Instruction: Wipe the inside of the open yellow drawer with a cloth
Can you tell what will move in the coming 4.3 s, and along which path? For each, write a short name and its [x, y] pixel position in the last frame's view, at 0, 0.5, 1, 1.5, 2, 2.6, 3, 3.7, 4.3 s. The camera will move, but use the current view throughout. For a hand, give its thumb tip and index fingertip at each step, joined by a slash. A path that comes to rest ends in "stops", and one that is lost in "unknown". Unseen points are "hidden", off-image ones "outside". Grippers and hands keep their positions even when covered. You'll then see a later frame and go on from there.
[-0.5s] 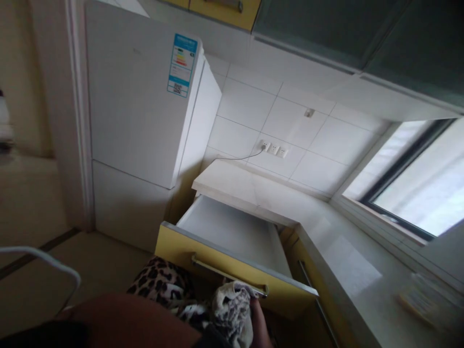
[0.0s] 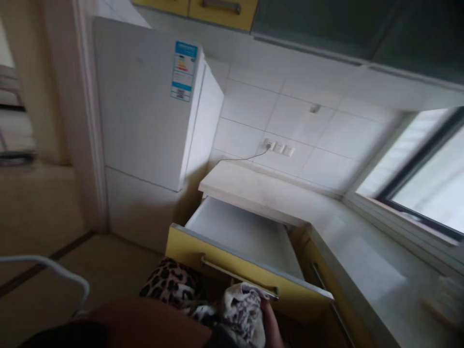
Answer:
beige and purple patterned cloth: [243, 311] [236, 316] [222, 316] [218, 313] stops
right hand: [253, 293]/[238, 291] [235, 307]/[225, 290] [232, 305]/[226, 290] [228, 304]/[218, 286] [232, 301]/[223, 288] stops

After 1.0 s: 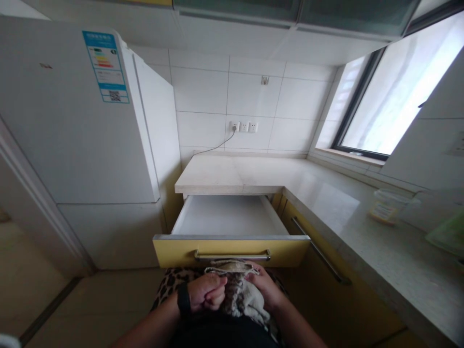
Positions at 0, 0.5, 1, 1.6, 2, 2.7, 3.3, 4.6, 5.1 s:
left hand: [224, 277]/[207, 296] [221, 265]/[208, 285] [224, 268]/[214, 286] [225, 269]/[216, 285] [225, 270]/[218, 284] stops

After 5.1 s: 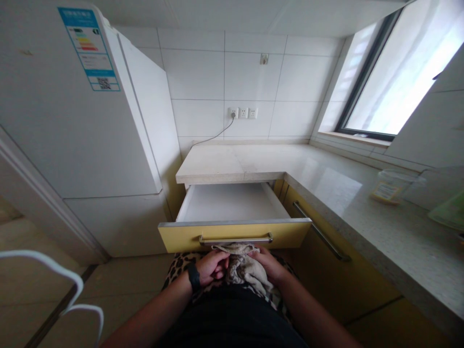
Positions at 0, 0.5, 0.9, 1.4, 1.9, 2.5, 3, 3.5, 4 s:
beige and purple patterned cloth: [244, 268] [243, 267] [243, 265] [263, 247] [247, 203] [241, 207] [240, 222] [269, 221] [229, 226]
left hand: [230, 253]/[226, 265] [230, 253]/[227, 264] [231, 251]/[226, 261] [240, 262]/[234, 276] [247, 232]/[241, 236] [238, 215]/[232, 224] [224, 214]/[218, 222] [218, 216]/[210, 227] [216, 217]/[211, 224]
right hand: [249, 255]/[243, 251] [249, 256]/[242, 251] [243, 269]/[236, 253] [271, 240]/[266, 226] [252, 196]/[251, 184] [243, 197]/[239, 185] [240, 216]/[235, 211] [271, 213]/[267, 207] [229, 217]/[232, 212]

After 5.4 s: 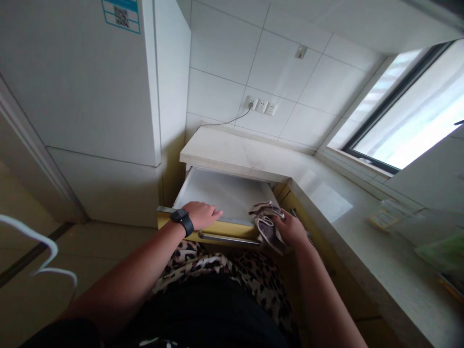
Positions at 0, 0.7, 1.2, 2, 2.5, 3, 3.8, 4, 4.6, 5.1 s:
beige and purple patterned cloth: [268, 223] [266, 221] [268, 219] [260, 218] [232, 219] [280, 221] [232, 221] stops
right hand: [271, 216]/[272, 211] [274, 216]/[276, 211] [277, 213]/[279, 209] [265, 210]/[266, 207] [240, 209]/[242, 209] [286, 213]/[287, 214] [236, 210]/[239, 212] [241, 211]/[244, 212] stops

